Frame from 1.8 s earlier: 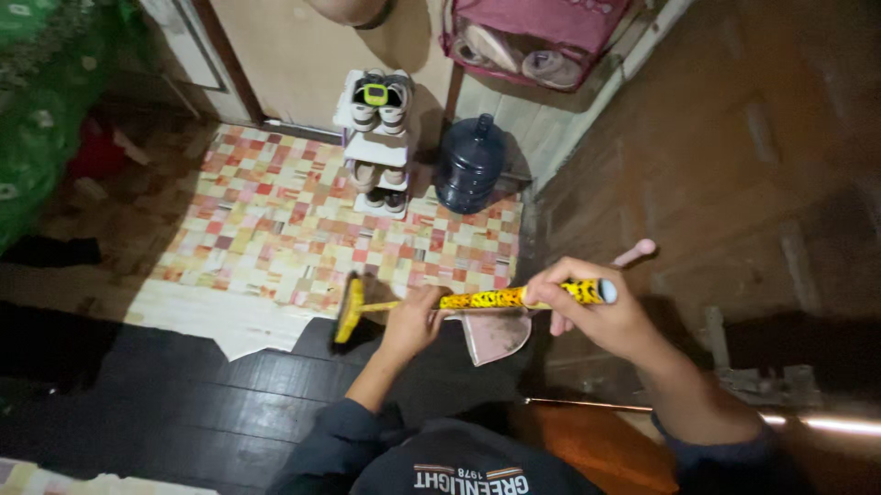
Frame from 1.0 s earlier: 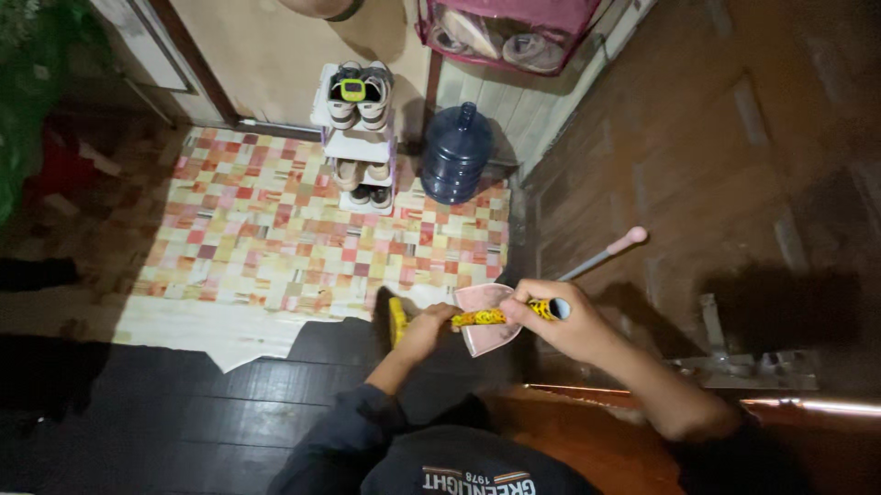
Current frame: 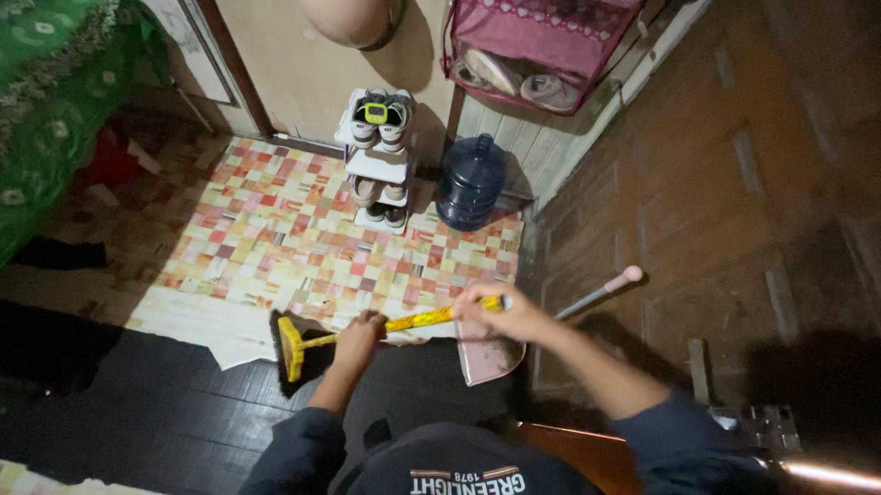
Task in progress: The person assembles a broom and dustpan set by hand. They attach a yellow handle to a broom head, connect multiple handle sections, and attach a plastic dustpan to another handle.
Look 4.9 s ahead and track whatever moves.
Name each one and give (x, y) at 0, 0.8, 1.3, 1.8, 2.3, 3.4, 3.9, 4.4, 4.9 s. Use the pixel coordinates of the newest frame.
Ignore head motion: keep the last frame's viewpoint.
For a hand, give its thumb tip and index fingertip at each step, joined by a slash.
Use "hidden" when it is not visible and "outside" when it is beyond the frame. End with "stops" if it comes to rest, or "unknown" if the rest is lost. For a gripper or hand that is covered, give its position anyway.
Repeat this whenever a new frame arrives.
yellow leopard-print broom: (391, 326) (493, 330) (435, 318) (398, 323) (480, 323) (384, 326) (470, 315) (481, 321) (378, 330)
left hand: (380, 333)/(385, 319) (483, 338)/(495, 324) (429, 328)/(435, 310) (407, 355)/(389, 311) (474, 359)/(473, 316) (385, 336)/(384, 314) (474, 339)/(482, 324) (482, 336)/(485, 317) (376, 337)/(376, 324)
right hand: (459, 309)/(456, 314) (508, 342)/(519, 343) (530, 301)/(525, 312) (458, 300)/(457, 313) (490, 302)/(502, 312) (434, 307)/(431, 314) (475, 319)/(487, 325) (493, 317)/(506, 321) (435, 317)/(432, 323)

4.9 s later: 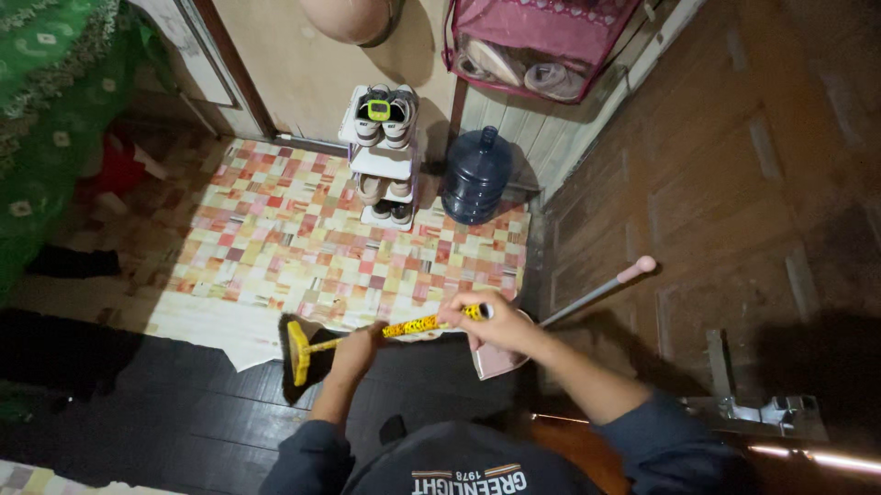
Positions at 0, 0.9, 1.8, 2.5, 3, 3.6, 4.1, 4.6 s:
yellow leopard-print broom: (388, 331) (498, 334) (386, 339) (459, 348) (500, 354) (409, 350) (493, 343) (495, 346)
left hand: (386, 339)/(386, 325) (488, 343)/(497, 328) (380, 343)/(388, 331) (452, 358)/(462, 338) (502, 366)/(509, 344) (417, 393)/(402, 340) (493, 381)/(497, 335) (493, 359)/(497, 338)
right hand: (445, 318)/(442, 324) (548, 327)/(560, 340) (409, 343)/(416, 341) (481, 356)/(463, 362) (581, 379)/(561, 378) (482, 346)/(470, 348) (523, 345)/(507, 348) (536, 349)/(519, 347)

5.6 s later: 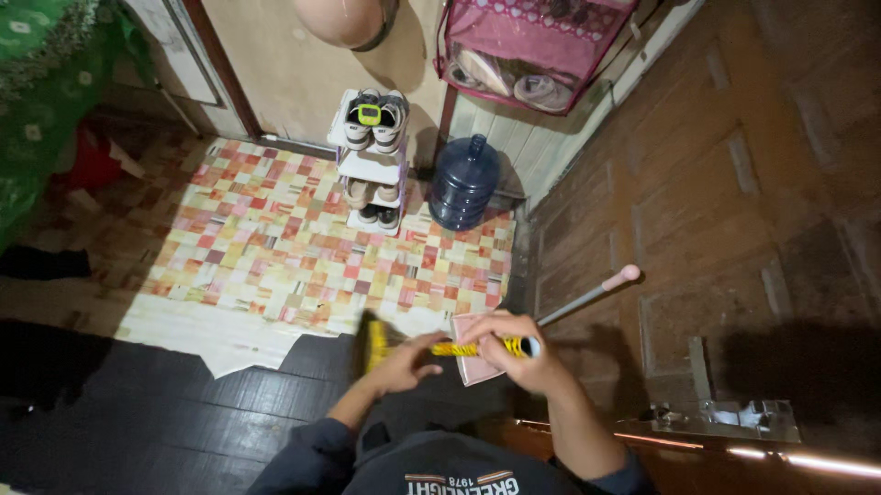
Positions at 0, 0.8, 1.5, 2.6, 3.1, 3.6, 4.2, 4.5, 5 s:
yellow leopard-print broom: (438, 349) (427, 347) (452, 351) (386, 353) (454, 354) (477, 361) (377, 354) (379, 348) (423, 355)
left hand: (440, 372)/(444, 335) (426, 357)/(426, 340) (444, 373)/(457, 338) (384, 360)/(379, 347) (441, 358)/(449, 342) (475, 364)/(473, 350) (379, 360)/(377, 344) (385, 355)/(384, 339) (431, 350)/(437, 335)
right hand: (484, 341)/(469, 343) (525, 350)/(508, 348) (496, 343)/(479, 348) (446, 348)/(432, 354) (487, 358)/(471, 363) (509, 409)/(515, 419) (416, 346)/(405, 354) (414, 341)/(403, 352) (399, 340)/(391, 338)

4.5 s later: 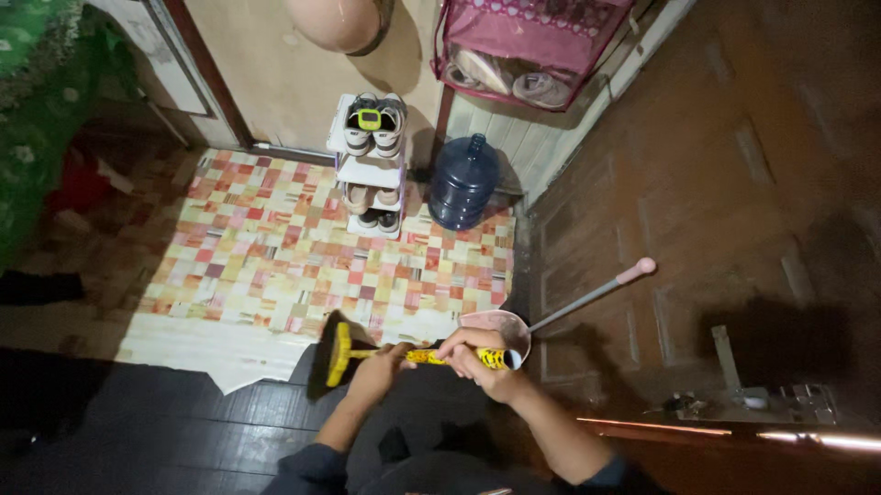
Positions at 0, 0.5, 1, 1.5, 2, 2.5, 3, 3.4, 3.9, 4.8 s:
yellow leopard-print broom: (412, 356) (458, 360) (447, 343) (428, 350) (513, 352) (439, 345) (420, 346) (492, 353) (494, 355) (473, 351)
left hand: (413, 362)/(410, 346) (459, 354)/(463, 338) (449, 351)/(442, 334) (426, 358)/(426, 338) (506, 358)/(511, 342) (433, 352)/(432, 332) (423, 374)/(408, 338) (489, 369)/(482, 340) (495, 364)/(485, 342) (470, 362)/(474, 337)
right hand: (455, 347)/(444, 359) (447, 348)/(438, 347) (529, 344)/(510, 329) (479, 342)/(467, 349) (527, 373)/(512, 364) (533, 329)/(525, 334) (479, 332)/(470, 337) (504, 363)/(493, 362) (562, 359)/(552, 358) (511, 350)/(498, 351)

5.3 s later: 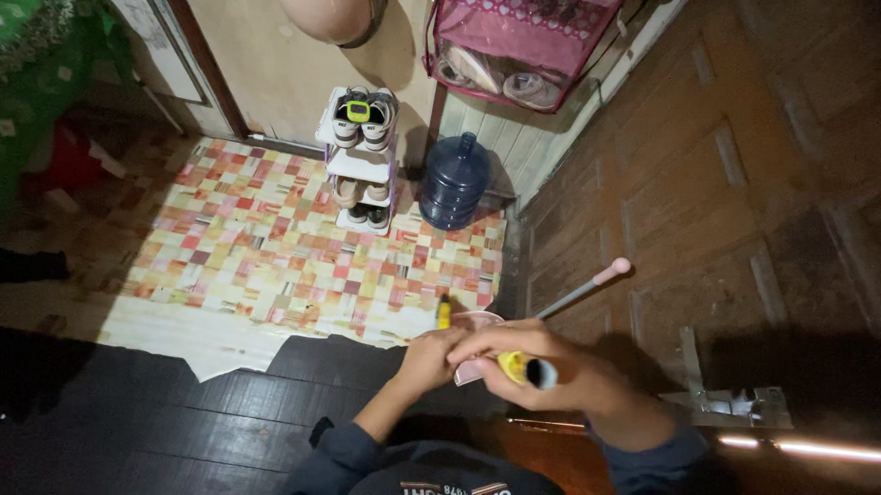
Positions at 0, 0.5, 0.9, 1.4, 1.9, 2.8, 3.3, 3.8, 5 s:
yellow leopard-print broom: (475, 346) (387, 342) (400, 347) (487, 350) (446, 341) (456, 334) (463, 345) (376, 339) (445, 344)
left hand: (468, 353)/(472, 336) (381, 351)/(384, 335) (396, 358)/(401, 342) (486, 361)/(494, 342) (445, 351)/(449, 332) (459, 359)/(460, 330) (467, 358)/(467, 337) (384, 365)/(372, 328) (449, 353)/(447, 335)
right hand: (477, 368)/(458, 360) (464, 331)/(452, 324) (472, 338)/(465, 334) (534, 355)/(527, 348) (574, 316)/(563, 328) (481, 319)/(487, 326) (535, 353)/(541, 356) (449, 310)/(445, 317) (544, 334)/(554, 353)

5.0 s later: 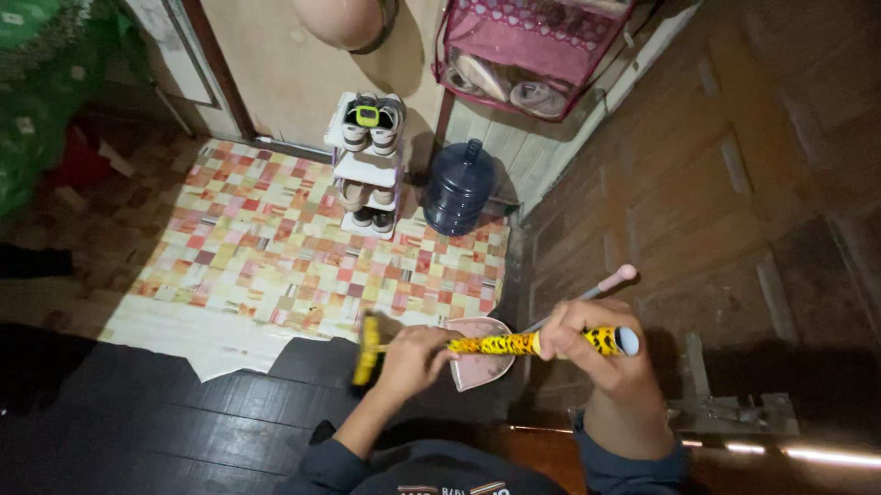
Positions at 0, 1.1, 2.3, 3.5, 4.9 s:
yellow leopard-print broom: (456, 345) (478, 353) (423, 347) (376, 348) (412, 336)
left hand: (458, 354)/(456, 337) (474, 376)/(483, 344) (415, 354)/(422, 342) (377, 361)/(372, 326) (405, 345)/(408, 326)
right hand: (557, 335)/(567, 354) (478, 370)/(490, 369) (471, 335)/(475, 349) (427, 334)/(428, 340) (523, 304)/(526, 326)

